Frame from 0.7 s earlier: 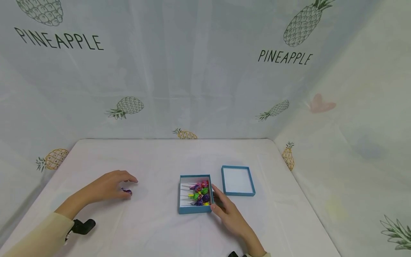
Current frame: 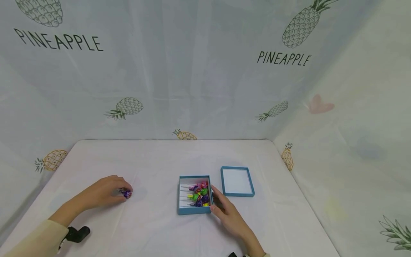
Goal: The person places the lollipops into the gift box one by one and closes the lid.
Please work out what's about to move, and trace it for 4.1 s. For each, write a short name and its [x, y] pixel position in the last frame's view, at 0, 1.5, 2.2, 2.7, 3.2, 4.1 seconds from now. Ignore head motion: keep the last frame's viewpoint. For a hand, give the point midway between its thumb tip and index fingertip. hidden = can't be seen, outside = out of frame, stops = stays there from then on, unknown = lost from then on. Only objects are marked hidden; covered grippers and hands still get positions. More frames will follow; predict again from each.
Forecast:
purple-wrapped lollipop: [127, 193] [192, 186] [198, 197] [198, 200] stops
left hand: [126, 198] [192, 189] [198, 203] [198, 206] [198, 207] [195, 196]

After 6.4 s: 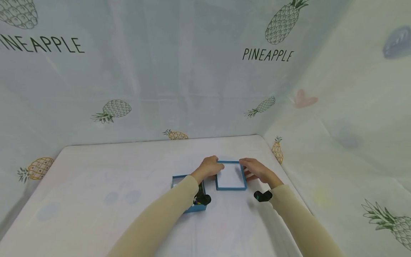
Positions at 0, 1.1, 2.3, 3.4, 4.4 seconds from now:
blue square gift box lid: [231, 176] [207, 156] [193, 158] [187, 160] [188, 172]
left hand: [221, 164] [194, 145] [180, 154] [174, 162] [173, 179]
right hand: [242, 163] [225, 145] [211, 152] [203, 162] [204, 177]

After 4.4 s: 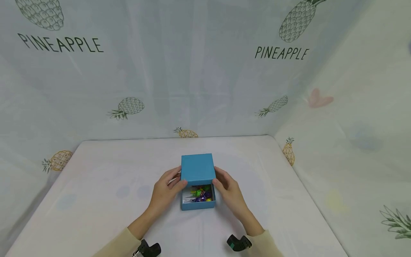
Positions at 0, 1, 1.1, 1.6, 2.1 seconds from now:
blue square gift box lid: [198, 169] [198, 183] [198, 184] [197, 187] [197, 189]
left hand: [183, 176] [183, 192] [183, 193] stops
right hand: [214, 175] [215, 191] [214, 192] stops

